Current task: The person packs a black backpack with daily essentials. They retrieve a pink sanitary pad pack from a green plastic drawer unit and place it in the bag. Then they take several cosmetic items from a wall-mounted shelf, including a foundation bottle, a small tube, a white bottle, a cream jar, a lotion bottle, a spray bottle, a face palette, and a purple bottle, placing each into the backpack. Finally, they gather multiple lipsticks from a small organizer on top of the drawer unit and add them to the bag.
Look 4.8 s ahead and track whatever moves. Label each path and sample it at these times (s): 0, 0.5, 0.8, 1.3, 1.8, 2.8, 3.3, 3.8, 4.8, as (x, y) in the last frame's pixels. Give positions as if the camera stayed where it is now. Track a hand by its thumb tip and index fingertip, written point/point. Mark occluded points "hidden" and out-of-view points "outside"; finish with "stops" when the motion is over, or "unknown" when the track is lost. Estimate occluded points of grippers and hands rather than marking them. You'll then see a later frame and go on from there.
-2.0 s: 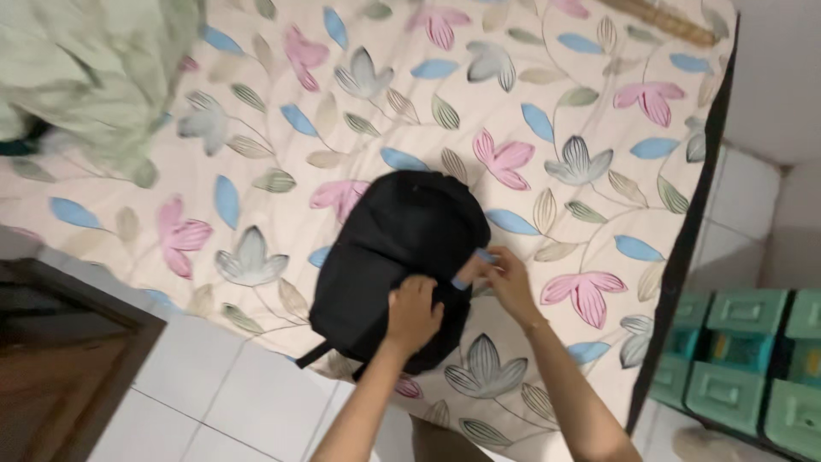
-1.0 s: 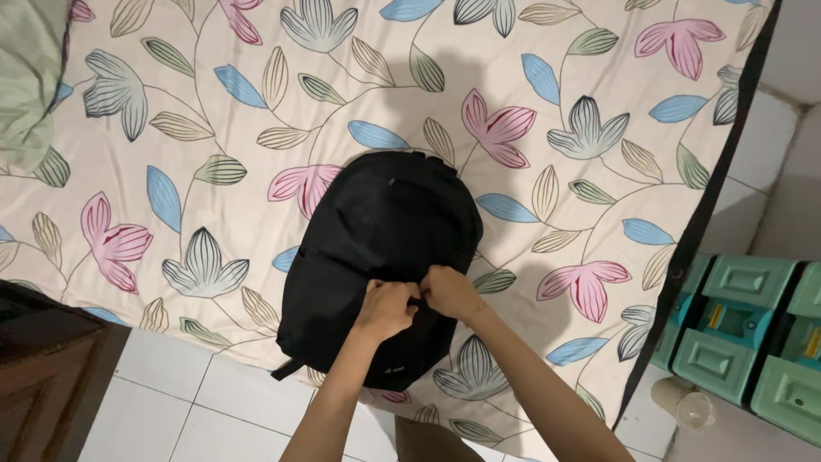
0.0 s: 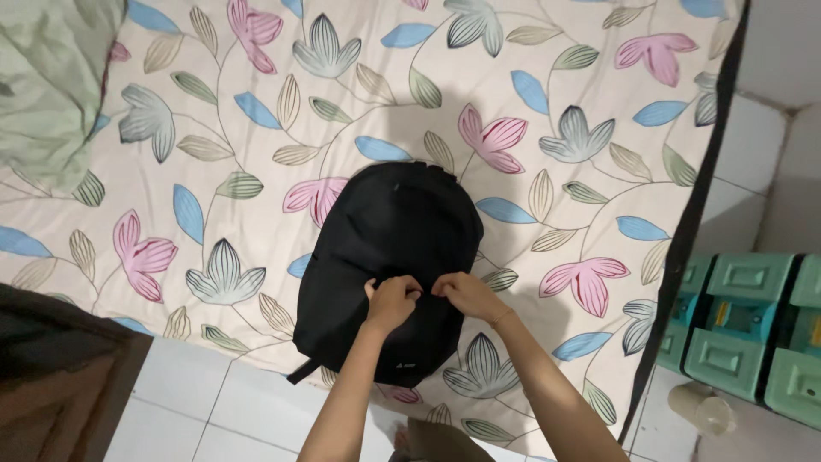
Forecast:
left hand: (415, 294)/(420, 292) (420, 318)/(426, 307) (443, 405)/(458, 379) outside outside unknown
right hand: (449, 288)/(436, 293) (520, 323)/(503, 306) (601, 434)/(588, 400) outside outside unknown

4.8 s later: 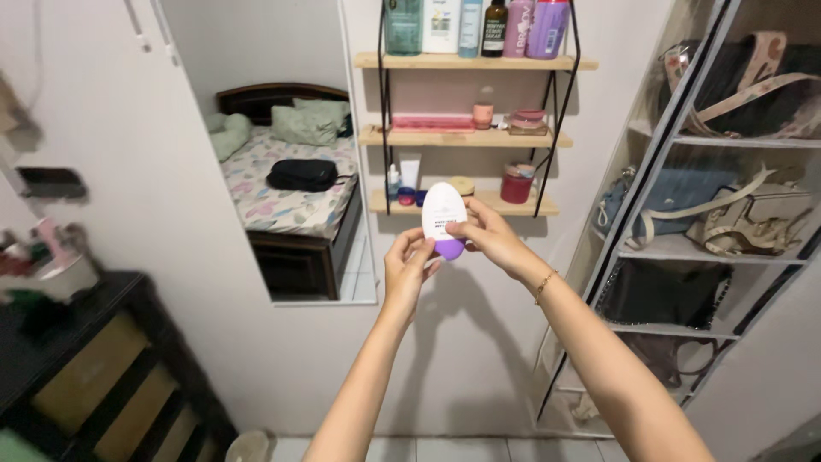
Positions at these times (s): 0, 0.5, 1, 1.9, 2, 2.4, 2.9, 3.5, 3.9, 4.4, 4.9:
white oval bottle with purple cap: (444, 219) (383, 354) outside hidden hidden hidden outside hidden hidden hidden hidden
left hand: (429, 240)/(430, 232) (369, 377)/(368, 363) outside unknown
right hand: (452, 227)/(449, 208) (390, 354)/(380, 336) outside unknown

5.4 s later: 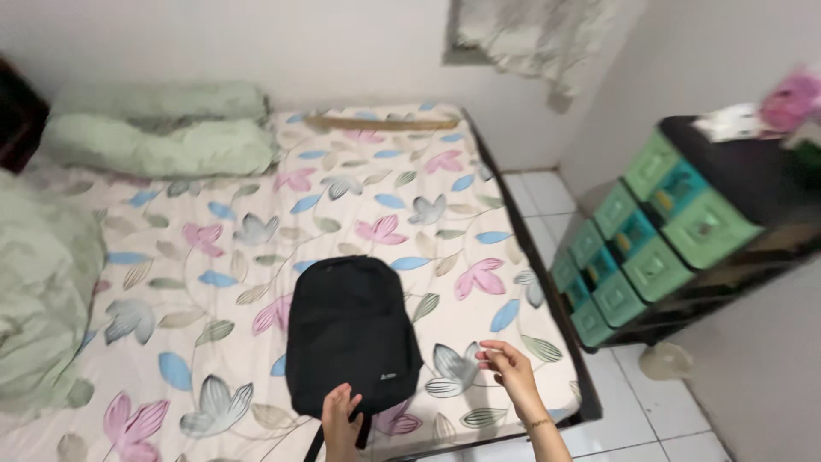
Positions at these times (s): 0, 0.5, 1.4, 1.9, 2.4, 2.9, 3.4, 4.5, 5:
left hand: (343, 388)/(345, 386) (528, 389)/(539, 372) outside outside outside outside outside outside outside
right hand: (492, 351)/(483, 345) (700, 445)/(682, 425) outside outside outside outside outside outside outside

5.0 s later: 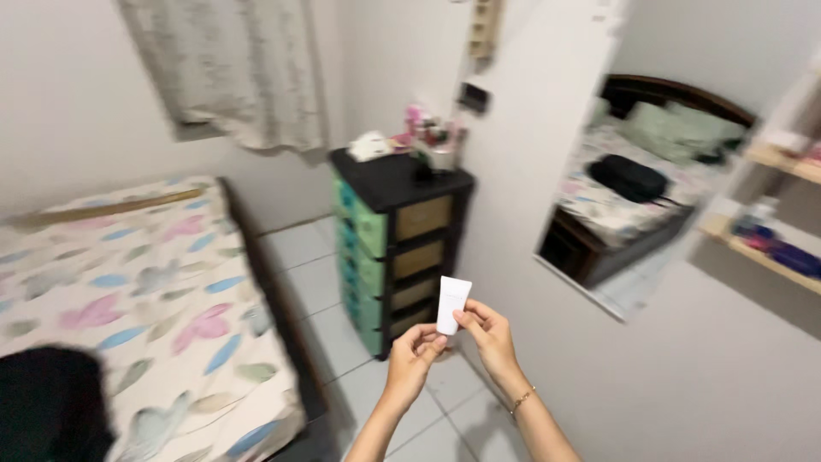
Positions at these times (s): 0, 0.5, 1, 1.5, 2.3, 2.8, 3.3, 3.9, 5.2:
black backpack: (49, 408) (49, 408) (49, 408) (49, 408) (43, 410) (30, 400) (23, 393) (12, 389) outside
small white tube: (452, 304) (209, 328) (48, 397) (44, 333) (34, 370) (21, 379) (22, 382) (13, 362) (9, 358)
left hand: (442, 335)/(445, 327) (202, 369)/(210, 358) (38, 434)/(55, 424) (22, 409)/(30, 404) (19, 402)/(18, 415) (10, 401)/(10, 386) (13, 395)/(7, 383) (49, 390)/(45, 386) (15, 392)/(12, 384)
right hand: (459, 314)/(452, 304) (212, 336)/(212, 328) (51, 403)/(57, 395) (50, 340)/(52, 335) (41, 377)/(47, 373) (30, 389)/(38, 389) (37, 390)/(47, 389) (37, 367)/(40, 365) (104, 341)/(108, 338)

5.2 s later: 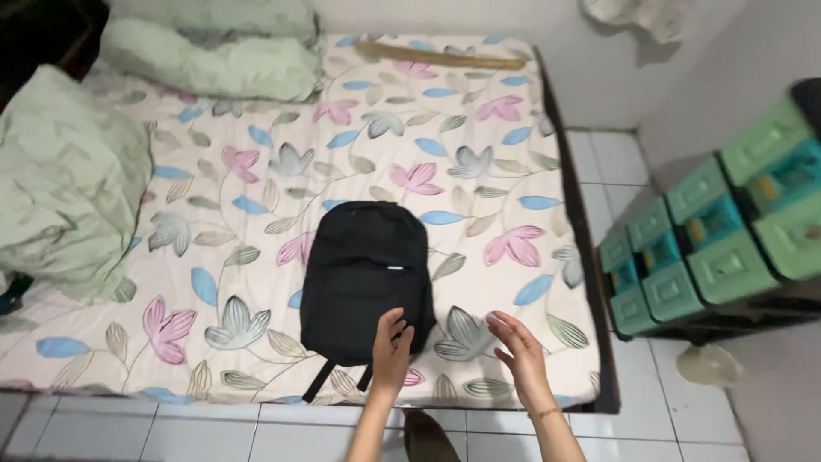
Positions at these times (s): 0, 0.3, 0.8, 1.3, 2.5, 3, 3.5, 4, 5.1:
black cream jar with pale yellow lid: hidden hidden hidden hidden hidden hidden hidden outside (530, 371)
left hand: (409, 333)/(401, 316) (497, 352)/(494, 329) outside outside unknown
right hand: (507, 330)/(497, 317) (634, 394)/(619, 370) outside unknown

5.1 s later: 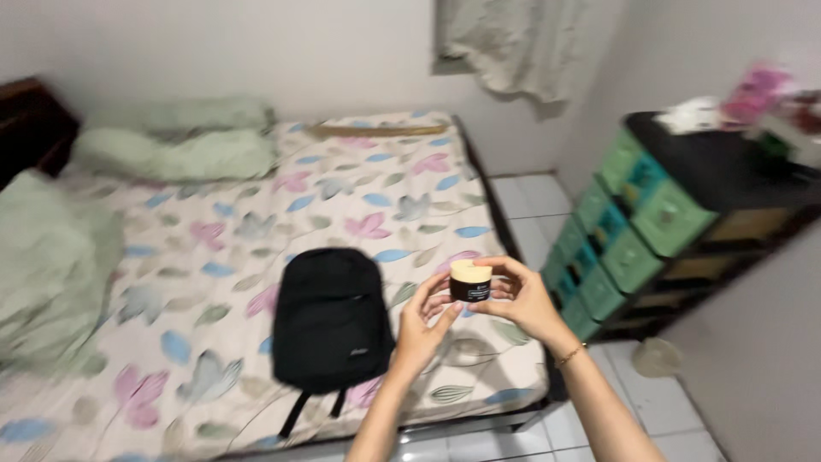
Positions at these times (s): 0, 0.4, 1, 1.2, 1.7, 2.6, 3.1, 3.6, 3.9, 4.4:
black backpack: (331, 318) (331, 318) (331, 318) (344, 309) (355, 318) (350, 314) (350, 321) (343, 308) (337, 303) (337, 303)
black cream jar with pale yellow lid: (470, 281) (368, 269) (349, 231) (347, 240) (337, 256) hidden hidden hidden hidden hidden
left hand: (460, 308)/(447, 274) (376, 290)/(365, 276) (338, 277)/(325, 271) (336, 277)/(329, 276) (346, 300)/(337, 285) (355, 299)/(344, 285) (366, 299)/(363, 297) (360, 298)/(356, 298) (337, 298)/(314, 284) (292, 336)/(288, 332)
right hand: (476, 309)/(476, 264) (387, 297)/(381, 263) (356, 259)/(353, 243) (358, 260)/(355, 254) (347, 288)/(350, 272) (349, 274)/(355, 275) (355, 278)/(357, 275) (357, 278)/(358, 275) (360, 281)/(361, 279) (395, 306)/(395, 305)

